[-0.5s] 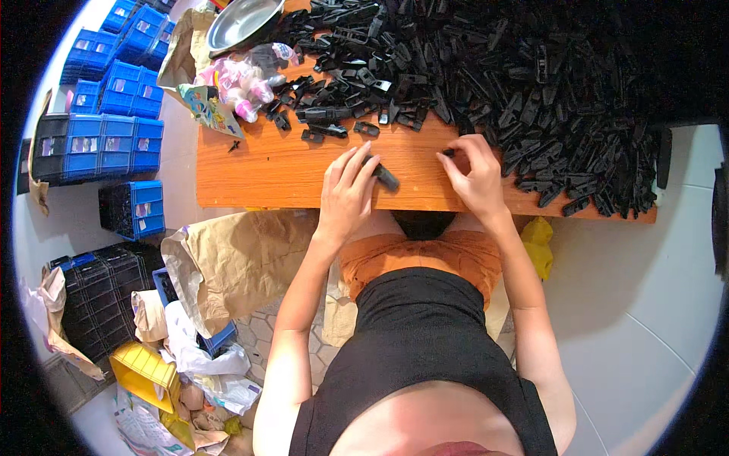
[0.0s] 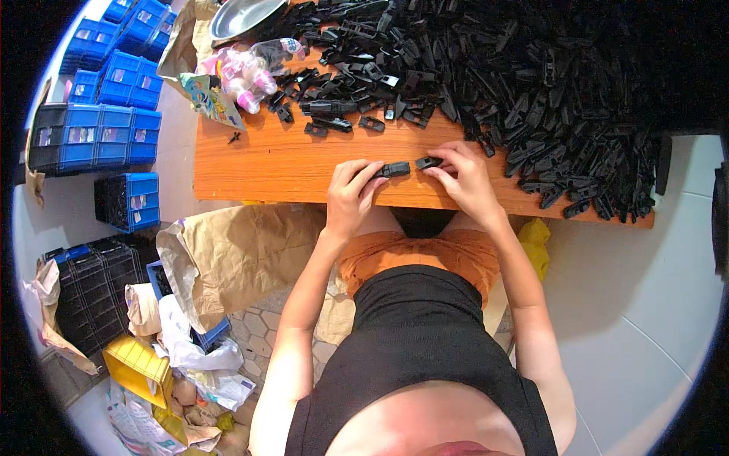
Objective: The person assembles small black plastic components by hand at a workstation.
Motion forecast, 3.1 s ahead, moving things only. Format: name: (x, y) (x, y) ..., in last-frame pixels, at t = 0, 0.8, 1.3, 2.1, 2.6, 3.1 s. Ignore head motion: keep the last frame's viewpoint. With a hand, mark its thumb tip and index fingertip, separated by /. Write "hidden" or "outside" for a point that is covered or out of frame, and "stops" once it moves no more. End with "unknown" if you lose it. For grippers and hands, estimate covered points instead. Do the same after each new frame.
long black plastic clip body: (393, 170) (410, 198) hidden hidden hidden hidden
small black plastic clip piece: (428, 163) (433, 187) hidden hidden hidden hidden
long black plastic clip body: (330, 108) (330, 108) (337, 107) (385, 165) (392, 173) hidden
small black plastic clip piece: (371, 123) (371, 123) (371, 124) (410, 164) (414, 176) hidden
left hand: (380, 181)/(378, 163) (354, 152)/(352, 125) (322, 127)/(321, 109) (375, 174)/(375, 157) (379, 179)/(381, 159) (353, 132)/(343, 119)
right hand: (428, 167)/(431, 154) (430, 196)/(426, 181) (379, 138)/(377, 125) (409, 174)/(406, 156) (407, 182)/(405, 166) (430, 140)/(430, 125)

